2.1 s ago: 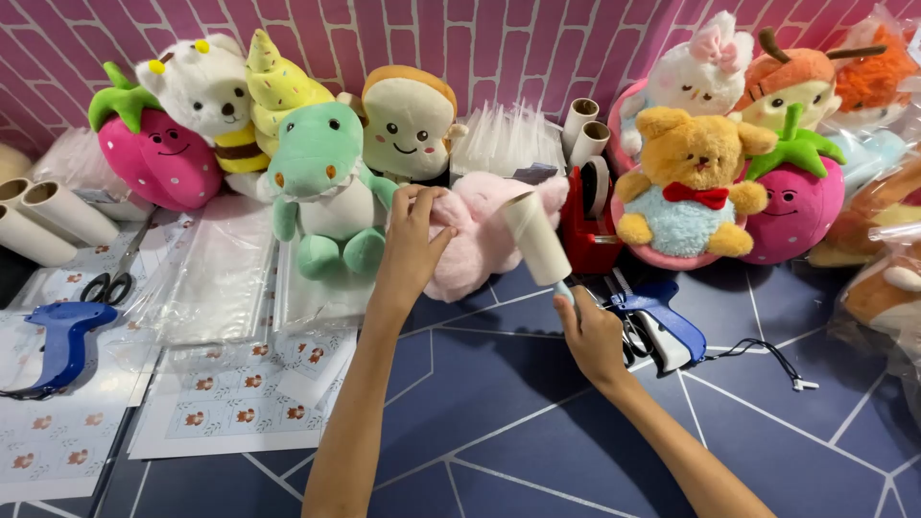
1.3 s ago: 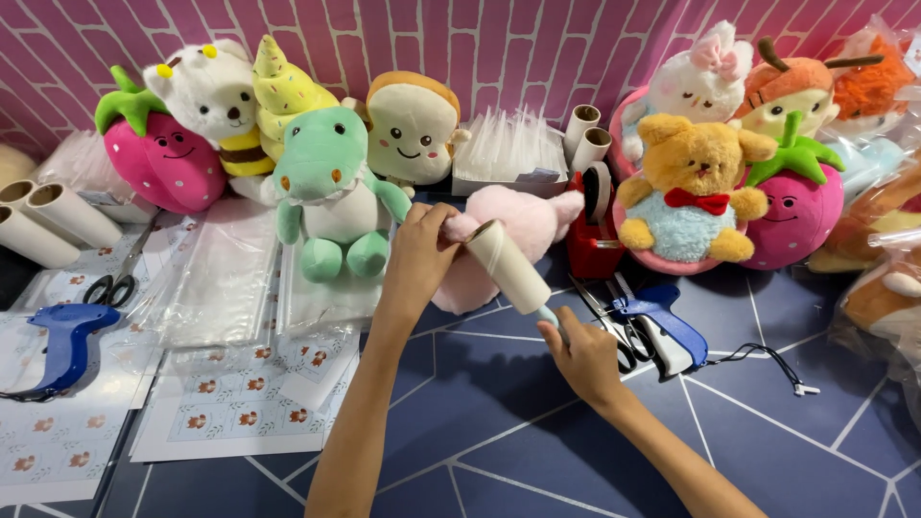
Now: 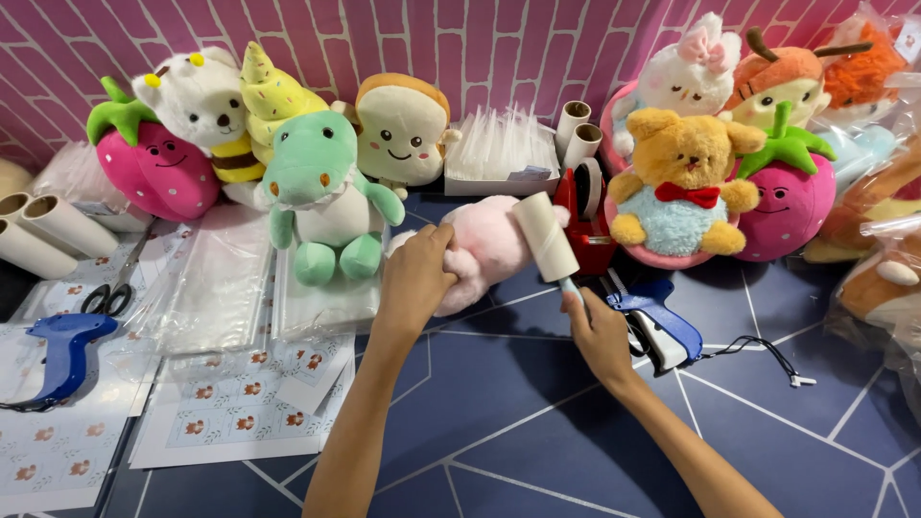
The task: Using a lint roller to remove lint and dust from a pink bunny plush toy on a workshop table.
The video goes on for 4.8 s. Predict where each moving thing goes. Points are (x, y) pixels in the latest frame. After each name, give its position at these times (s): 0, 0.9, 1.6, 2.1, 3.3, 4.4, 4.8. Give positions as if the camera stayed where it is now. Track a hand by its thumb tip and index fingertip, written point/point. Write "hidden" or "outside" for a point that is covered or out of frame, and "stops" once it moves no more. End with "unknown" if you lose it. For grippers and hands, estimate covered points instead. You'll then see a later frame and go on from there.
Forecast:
pink bunny plush toy: (473, 252) (478, 262) (474, 267) (476, 271) (462, 279) (469, 288) (467, 275)
lint roller with light blue handle: (548, 242) (523, 263) (528, 260) (539, 256) (550, 244) (521, 267) (527, 262)
left hand: (449, 278)/(447, 256) (476, 279)/(478, 265) (470, 262)/(454, 262) (485, 295)/(453, 272) (446, 318)/(429, 268) (458, 326)/(441, 277) (436, 251)/(425, 216)
right hand: (568, 295)/(564, 311) (554, 316)/(551, 332) (555, 311)/(565, 327) (570, 305)/(584, 318) (576, 295)/(586, 319) (558, 315)/(576, 326) (561, 314)/(574, 323)

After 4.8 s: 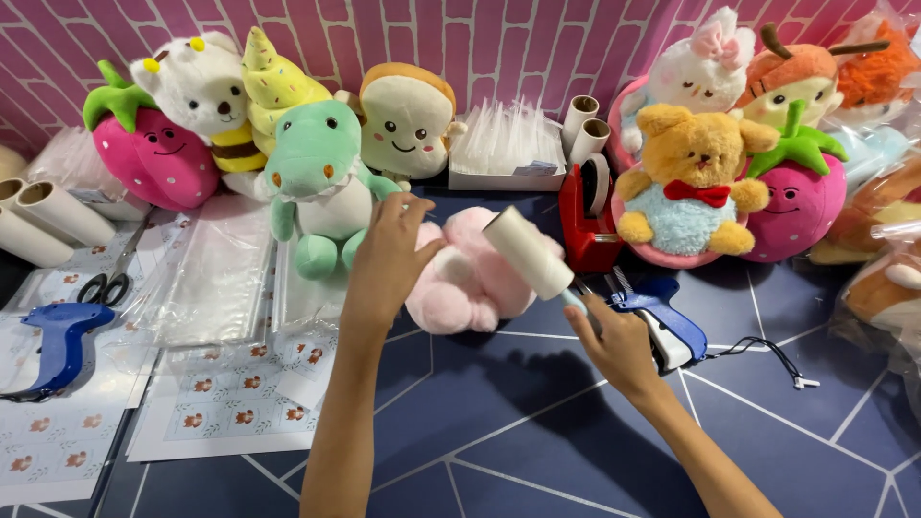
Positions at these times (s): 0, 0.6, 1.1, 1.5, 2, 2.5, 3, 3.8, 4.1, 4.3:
lint roller with light blue handle: (532, 258) (529, 260) (551, 249) (561, 239) (571, 235) (557, 241) (521, 265) (538, 256) stops
left hand: (442, 245)/(431, 209) (434, 285)/(418, 246) (439, 285)/(426, 245) (420, 279)/(412, 245) (401, 266)/(413, 243) (411, 268)/(415, 244) (443, 285)/(434, 251) (437, 281)/(426, 248) (432, 276)/(422, 244) (440, 281)/(426, 245)
right hand: (566, 311)/(579, 320) (565, 313)/(581, 326) (575, 308)/(580, 312) (582, 292)/(580, 314) (588, 290)/(580, 314) (573, 295)/(566, 317) (550, 316)/(554, 326) (561, 313)/(564, 322) stops

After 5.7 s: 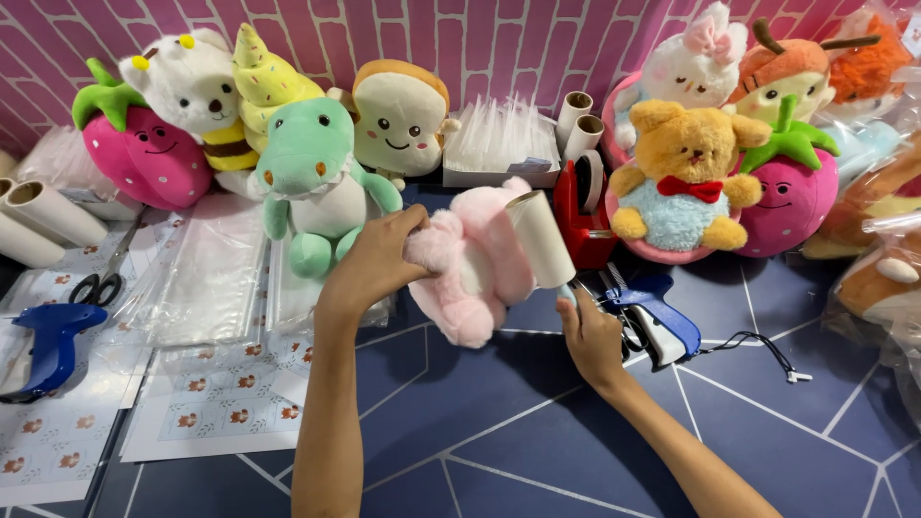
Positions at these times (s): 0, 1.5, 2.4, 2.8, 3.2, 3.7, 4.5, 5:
lint roller with light blue handle: (544, 245) (504, 264) (513, 253) (497, 270) (558, 227) (571, 223) (517, 257) (540, 227)
left hand: (435, 275)/(425, 236) (433, 278)/(427, 238) (431, 275)/(428, 239) (435, 274)/(425, 238) (415, 270)/(419, 237) (404, 270)/(418, 238) (410, 265)/(427, 237) (401, 259)/(423, 233)
right hand: (559, 302)/(566, 304) (536, 308)/(545, 323) (546, 295)/(543, 319) (530, 315)/(531, 335) (580, 282)/(575, 304) (586, 276)/(584, 298) (545, 309)/(552, 322) (566, 286)/(560, 309)

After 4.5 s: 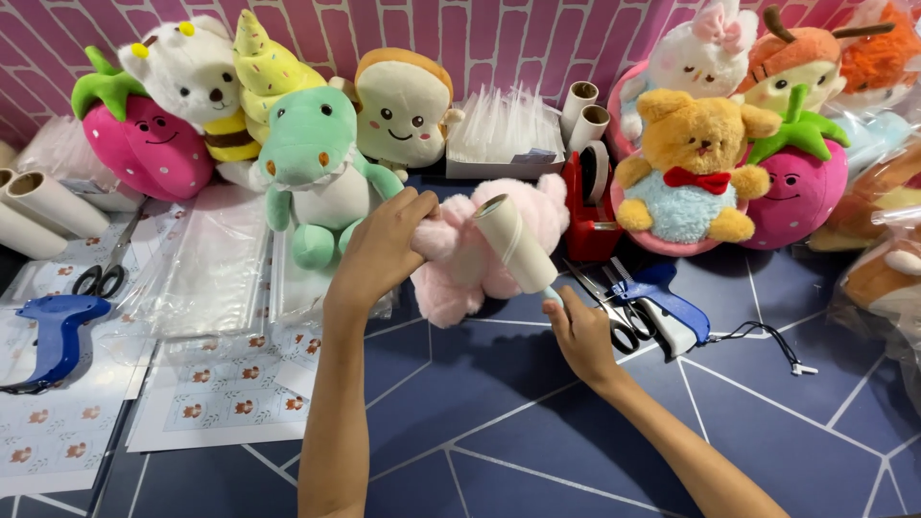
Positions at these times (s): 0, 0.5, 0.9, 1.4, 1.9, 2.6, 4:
lint roller with light blue handle: (520, 249) (542, 218) (557, 207) (533, 211) (515, 224) (541, 217) (537, 233)
left hand: (412, 256)/(429, 229) (403, 251)/(426, 224) (400, 255)/(431, 234) (449, 293)/(416, 256) (443, 263)/(438, 226) (445, 266)/(453, 240) (416, 261)/(424, 225)
right hand: (547, 301)/(555, 314) (569, 278)/(563, 301) (584, 257)/(584, 289) (570, 257)/(581, 293) (561, 272)/(580, 303) (568, 272)/(567, 296) (562, 289)/(559, 309)

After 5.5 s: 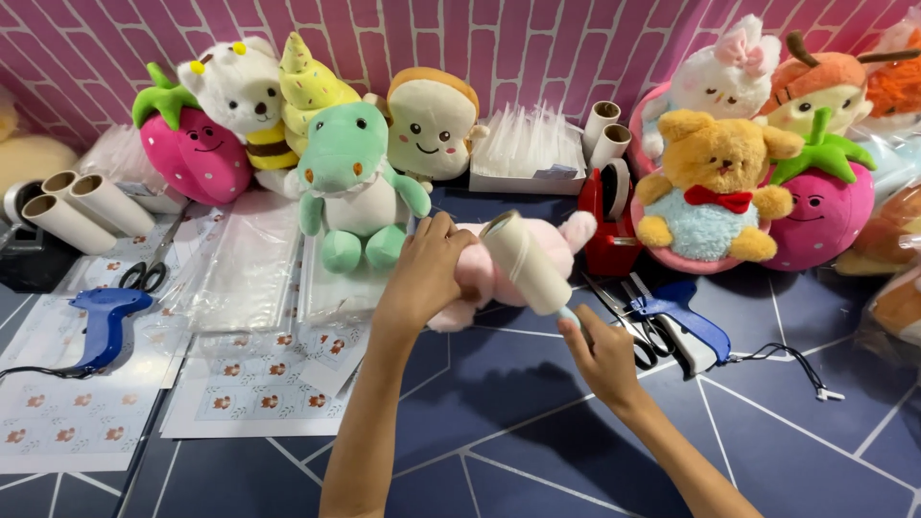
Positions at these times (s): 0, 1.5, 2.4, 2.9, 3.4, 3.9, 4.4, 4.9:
lint roller with light blue handle: (530, 268) (582, 235) (568, 240) (566, 240) (571, 242) (546, 253) (526, 266) (518, 271)
left hand: (455, 284)/(469, 248) (499, 296)/(463, 242) (480, 289)/(461, 234) (486, 293)/(450, 234) (486, 288)/(454, 235) stops
right hand: (563, 319)/(573, 338) (603, 285)/(603, 313) (588, 290)/(594, 316) (586, 290)/(590, 317) (594, 289)/(602, 320) (571, 301)/(580, 325) (558, 313)/(572, 340) (552, 316)/(565, 342)

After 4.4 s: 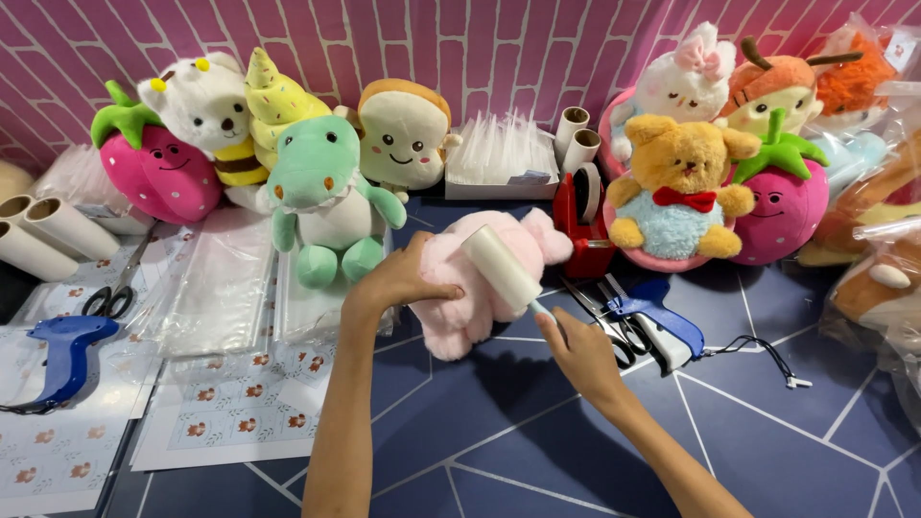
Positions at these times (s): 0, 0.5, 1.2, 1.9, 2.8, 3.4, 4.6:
lint roller with light blue handle: (505, 273) (497, 278) (539, 249) (555, 247) (518, 260) (524, 257) (528, 254)
right hand: (538, 318)/(553, 344) (532, 322)/(547, 347) (560, 296)/(571, 323) (576, 289)/(584, 317) (546, 308)/(560, 330) (551, 304)/(563, 320) (550, 304)/(561, 322)

